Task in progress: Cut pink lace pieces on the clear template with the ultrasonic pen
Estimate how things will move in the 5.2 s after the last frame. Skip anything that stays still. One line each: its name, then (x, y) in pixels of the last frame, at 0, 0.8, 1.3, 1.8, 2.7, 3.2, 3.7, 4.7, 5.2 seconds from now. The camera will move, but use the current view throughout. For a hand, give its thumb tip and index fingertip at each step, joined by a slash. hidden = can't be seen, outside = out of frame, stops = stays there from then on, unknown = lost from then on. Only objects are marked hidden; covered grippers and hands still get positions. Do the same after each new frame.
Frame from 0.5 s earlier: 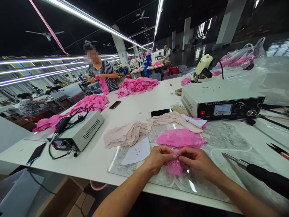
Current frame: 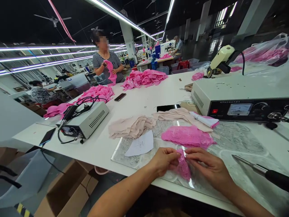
pink lace piece: (182, 165) (184, 169) (180, 159) (187, 162) (186, 163) (179, 163) (173, 163) (170, 161) (172, 163)
left hand: (184, 154)/(179, 157) (185, 162)/(181, 165) (175, 151)/(174, 156) (164, 143)/(167, 146) (173, 164)/(177, 162) (162, 162)/(165, 159) (161, 170)/(165, 165) (159, 177)/(164, 173) (163, 172)/(166, 163)
right hand: (188, 159)/(186, 159) (181, 154)/(179, 155) (185, 150)/(186, 152) unknown

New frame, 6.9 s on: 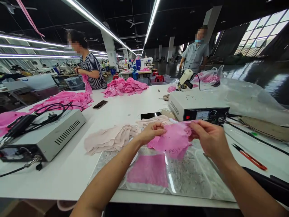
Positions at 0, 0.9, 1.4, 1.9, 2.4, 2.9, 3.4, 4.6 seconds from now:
pink lace piece: (173, 139) (196, 173) (202, 174) (197, 174) (201, 167) (206, 176) (197, 174) (197, 174)
left hand: (167, 133)/(167, 133) (181, 176)/(187, 174) (187, 198)/(189, 189) (188, 190)/(189, 188) (183, 162)/(182, 166) (184, 172)/(188, 177) (164, 150)/(167, 141) (162, 147)/(166, 146)
right hand: (187, 124)/(183, 130) (222, 179)/(214, 173) unknown

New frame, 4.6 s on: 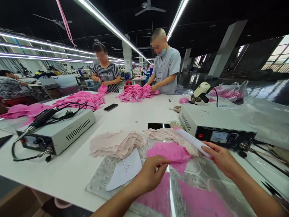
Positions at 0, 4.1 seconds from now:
left hand: (169, 165)/(174, 164) (197, 139)/(197, 140)

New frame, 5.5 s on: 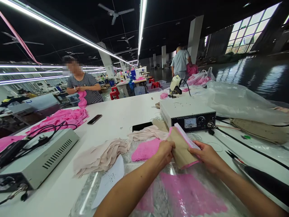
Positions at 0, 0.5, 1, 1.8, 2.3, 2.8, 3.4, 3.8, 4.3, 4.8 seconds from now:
curled white paper pattern: (186, 138) (188, 153) (190, 148) (186, 142) (183, 137) (185, 138) (188, 149) (188, 148) (189, 145) (186, 145)
pink fabric stack with tan card: (182, 148) (176, 149) (180, 143) (179, 139) (181, 139) (182, 140) (186, 142) stops
right hand: (184, 142)/(184, 143) (183, 142)/(181, 143) (186, 136)/(184, 138) (183, 134)/(183, 133) (183, 137)/(182, 132) (183, 136)/(182, 132) (189, 150)/(185, 145) (190, 146)/(187, 140) (194, 141)/(193, 137) (195, 140)/(194, 139)

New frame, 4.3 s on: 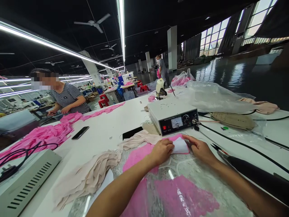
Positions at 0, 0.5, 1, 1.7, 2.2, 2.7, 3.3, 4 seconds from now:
curled white paper pattern: (179, 146) (177, 146) (151, 134) (144, 137) stops
pink fabric stack with tan card: (177, 142) (177, 143) (171, 146) (171, 145) (174, 147) (174, 149) stops
sheer pink fabric piece: hidden hidden hidden hidden (173, 145) outside outside outside
left hand: (173, 151)/(176, 149) (169, 155)/(172, 143) (146, 138)/(147, 132) (167, 158)/(166, 148) (168, 151)/(170, 153) outside/(170, 208) outside outside
right hand: (183, 141)/(182, 137) (184, 140)/(183, 138) (180, 142)/(178, 141) (176, 146)/(177, 149) (182, 145)/(177, 144) outside outside outside

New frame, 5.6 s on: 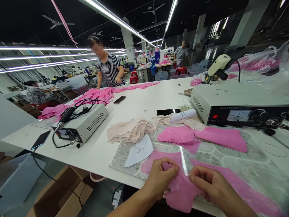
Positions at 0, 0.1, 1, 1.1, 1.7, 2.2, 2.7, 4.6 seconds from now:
sheer pink fabric piece: (181, 190) (183, 191) (161, 177) (162, 176) (162, 171) (162, 164) (163, 166) (161, 164)
left hand: (184, 169)/(177, 170) (187, 167)/(180, 168) (164, 159)/(163, 161) (165, 158)/(164, 159) (163, 152)/(161, 154) (168, 147)/(169, 149) (178, 154)/(180, 153) unknown
right hand: (187, 175)/(195, 185) (190, 174)/(197, 184) (170, 171)/(177, 179) (170, 169)/(178, 178) (171, 164)/(178, 174) (172, 163)/(179, 171) (202, 156)/(201, 162) (206, 132)/(210, 134)

